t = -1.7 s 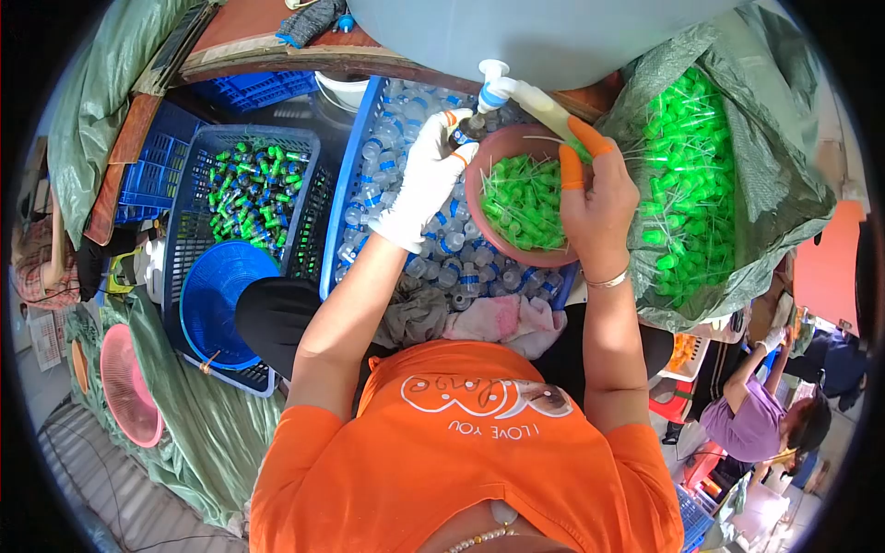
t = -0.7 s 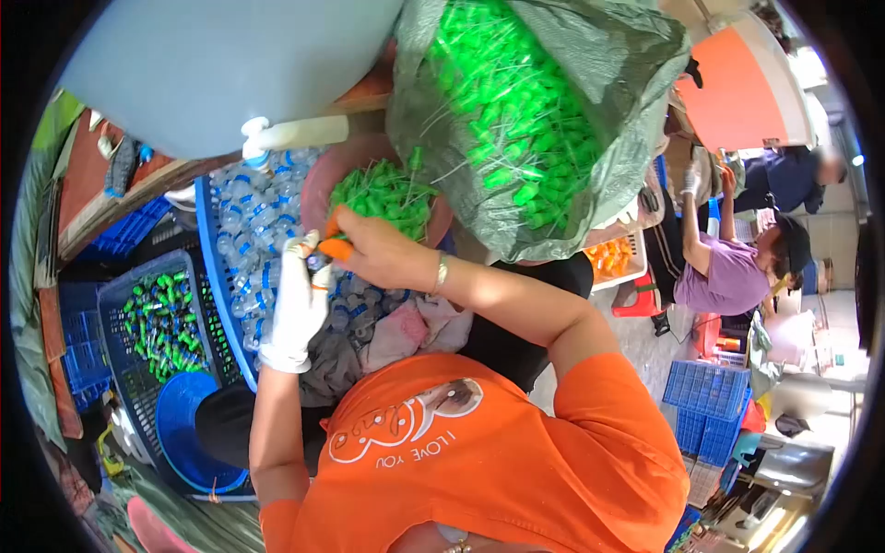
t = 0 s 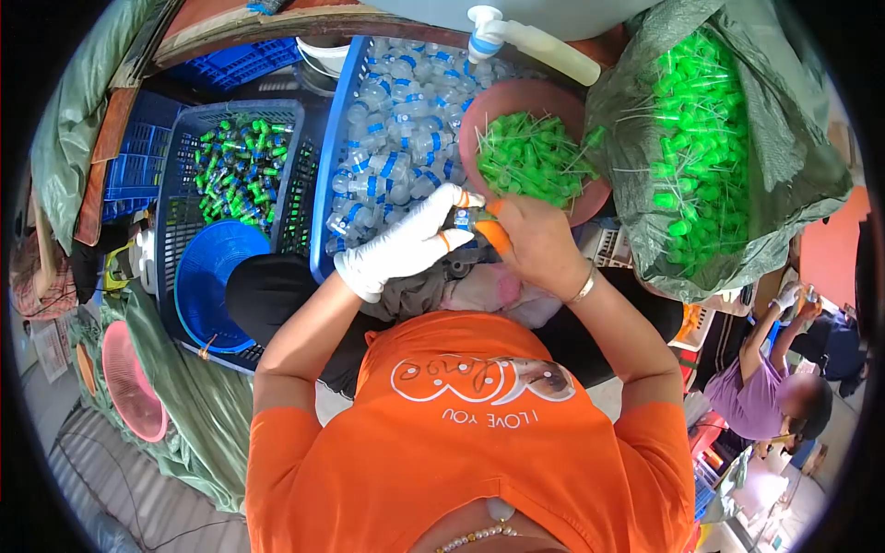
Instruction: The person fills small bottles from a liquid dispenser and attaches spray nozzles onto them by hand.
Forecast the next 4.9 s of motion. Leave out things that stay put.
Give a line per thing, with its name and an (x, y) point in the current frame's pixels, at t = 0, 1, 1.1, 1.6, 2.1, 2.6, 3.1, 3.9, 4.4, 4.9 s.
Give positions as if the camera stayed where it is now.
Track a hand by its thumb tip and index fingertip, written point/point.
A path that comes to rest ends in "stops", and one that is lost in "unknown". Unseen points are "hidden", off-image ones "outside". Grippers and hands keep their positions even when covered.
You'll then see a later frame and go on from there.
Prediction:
small clear bottle with blue band: hidden (425, 119) (438, 99) (456, 81) (457, 79) (453, 97) (504, 162) (454, 207) hidden hidden
green spray nozzle with tube: hidden (543, 154) (552, 141) (574, 100) (573, 101) (568, 121) (541, 152) (474, 204) hidden hidden
left hand: (466, 231)/(475, 203) (430, 129)/(433, 101) (440, 115)/(444, 82) (466, 93)/(463, 64) (465, 93)/(462, 65) (452, 107)/(450, 79) (505, 178)/(505, 136) (456, 221)/(460, 185) (425, 119)/(415, 88) (458, 104)/(458, 75)
right hand: (481, 225)/(489, 211) (536, 158)/(539, 146) (541, 147)/(544, 131) (562, 104)/(571, 70) (558, 101)/(567, 70) (553, 117)/(565, 84) (516, 150)/(524, 142) (477, 203)/(481, 197) (520, 157)/(522, 139) (549, 118)/(568, 101)

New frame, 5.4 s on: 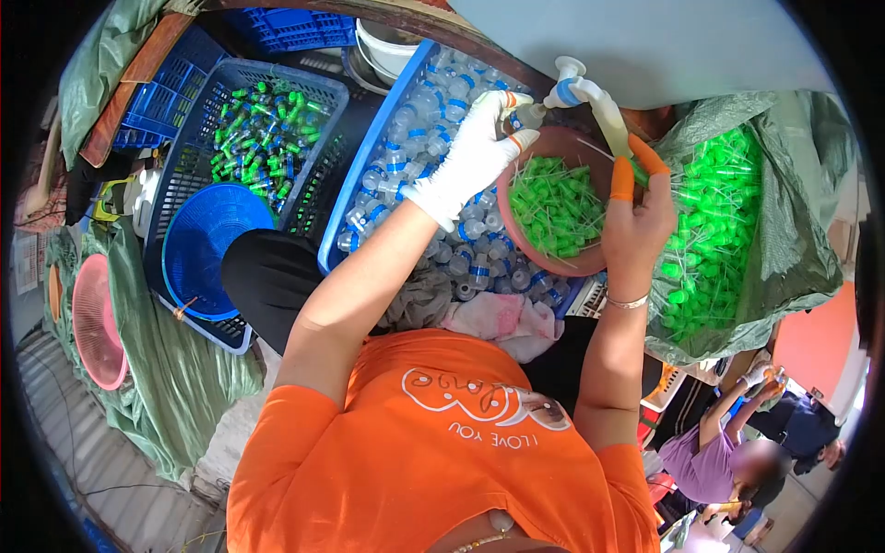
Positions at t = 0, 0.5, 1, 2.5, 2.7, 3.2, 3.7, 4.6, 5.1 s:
white dispenser tap lever: (608, 119) (608, 119) (623, 119) (623, 121) (623, 121) (623, 121) (623, 121) (628, 124) (609, 124)
small clear bottle with blue band: (523, 118) (523, 118) (518, 121) (538, 197) (543, 208) (510, 238) hidden hidden hidden
green spray nozzle with tube: (637, 170) (638, 171) (647, 183) (568, 181) (565, 183) (535, 245) hidden hidden hidden
left hand: (533, 135)/(532, 107) (534, 133)/(531, 107) (523, 135)/(521, 106) (536, 216)/(545, 191) (537, 221)/(543, 195) (513, 254)/(520, 226) (390, 137)/(388, 111) (506, 126)/(516, 104) (528, 134)/(537, 103)
right hand: (620, 164)/(632, 142) (619, 164)/(630, 146) (636, 171)/(657, 149) (564, 197)/(557, 197) (560, 200)/(557, 199) (526, 244)/(536, 238) (540, 193)/(547, 179) (629, 179)/(648, 159) (622, 170)/(631, 152)

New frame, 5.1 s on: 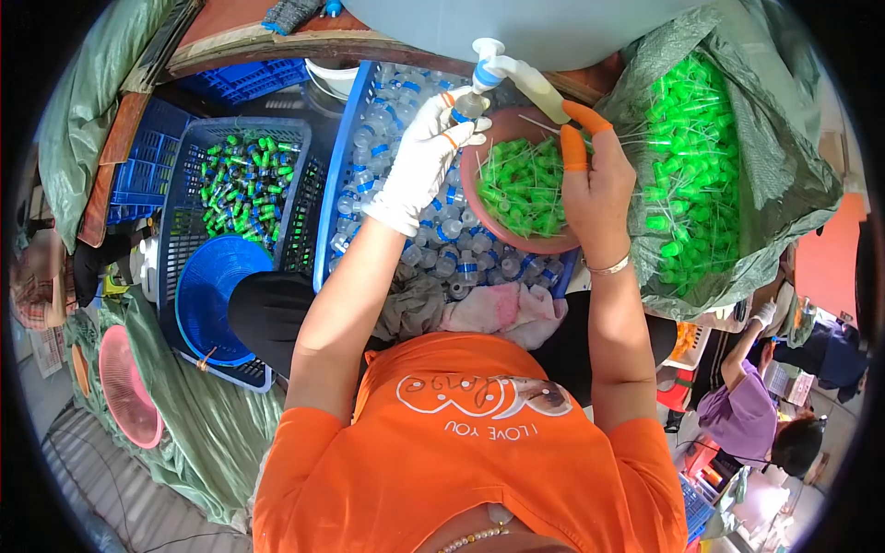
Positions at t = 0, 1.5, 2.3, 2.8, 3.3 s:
small clear bottle with blue band: (467, 108) (498, 162) (508, 171) (495, 186) (484, 203)
green spray nozzle with tube: (584, 140) (545, 197) hidden hidden hidden
left hand: (469, 125)/(472, 92) (497, 178)/(510, 150) (508, 187)/(521, 153) (495, 190)/(503, 155) (486, 219)/(499, 190)
right hand: (565, 134)/(569, 112) (547, 180)/(562, 171) (549, 179)/(560, 175) (522, 175)/(536, 162) (511, 217)/(524, 203)

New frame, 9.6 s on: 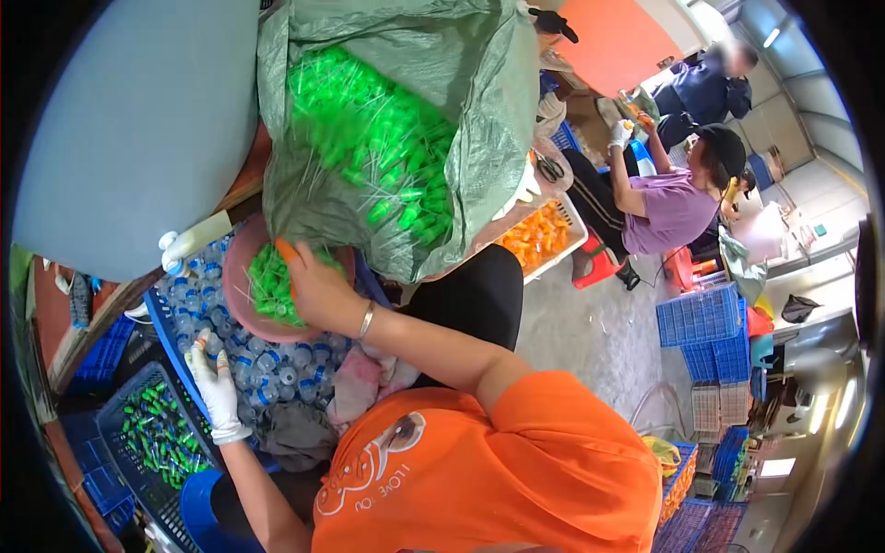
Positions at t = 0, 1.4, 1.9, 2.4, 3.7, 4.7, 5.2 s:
small clear bottle with blue band: hidden (198, 286) (199, 285) (201, 288) (266, 343) hidden hidden
green spray nozzle with tube: hidden (242, 251) (243, 251) (243, 253) (280, 329) hidden hidden
left hand: (220, 356)/(201, 333) (210, 291)/(189, 273) (213, 292)/(193, 274) (215, 295)/(195, 278) (278, 349)/(261, 331) (224, 321)/(211, 306) (210, 340)/(196, 324)
right hand: (298, 281)/(286, 241) (241, 258)/(225, 229) (243, 260)/(226, 236) (243, 264)/(223, 235) (281, 328)/(280, 322) (296, 239)/(293, 221) (291, 268)/(284, 260)

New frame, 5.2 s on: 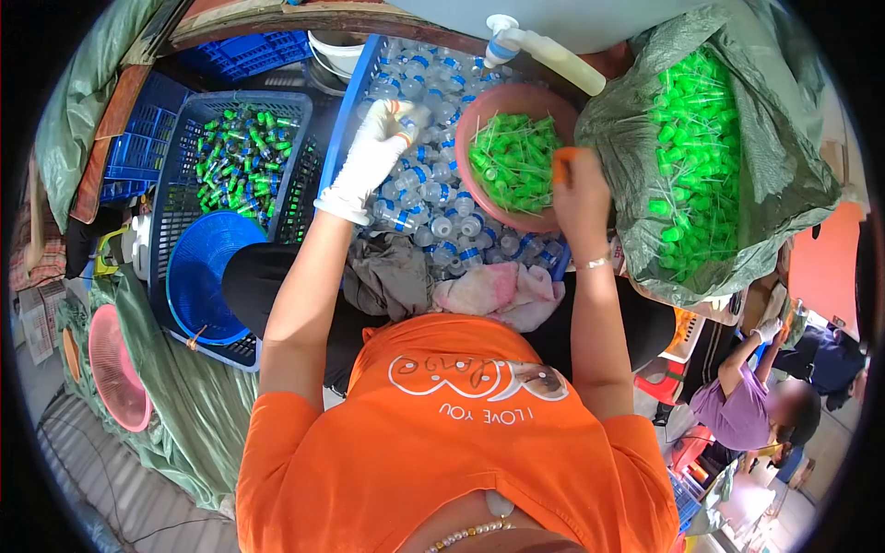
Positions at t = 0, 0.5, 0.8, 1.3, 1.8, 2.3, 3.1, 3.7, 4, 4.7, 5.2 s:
small clear bottle with blue band: (412, 122) (443, 98) (471, 85) (471, 83) (471, 84) (474, 131) (478, 202) hidden hidden hidden hidden
green spray nozzle with tube: hidden hidden (563, 133) (578, 107) (577, 108) (538, 136) (511, 202) hidden hidden hidden hidden
left hand: (412, 132)/(412, 108) (447, 119)/(450, 82) (471, 102)/(473, 68) (477, 100)/(476, 73) (477, 102)/(475, 71) (475, 146)/(479, 115) (483, 222)/(486, 187) (336, 142)/(332, 121) (395, 133)/(398, 125) (479, 98)/(476, 65) (482, 99)/(481, 69)
right hand: (558, 164)/(560, 152) (517, 159)/(518, 146) (553, 136)/(563, 119) (571, 111)/(576, 81) (571, 112)/(577, 80) (529, 140)/(536, 119) (506, 201)/(511, 190) (498, 162)/(503, 152) (486, 158)/(485, 143) (568, 112)/(585, 83) (568, 115)/(578, 87)

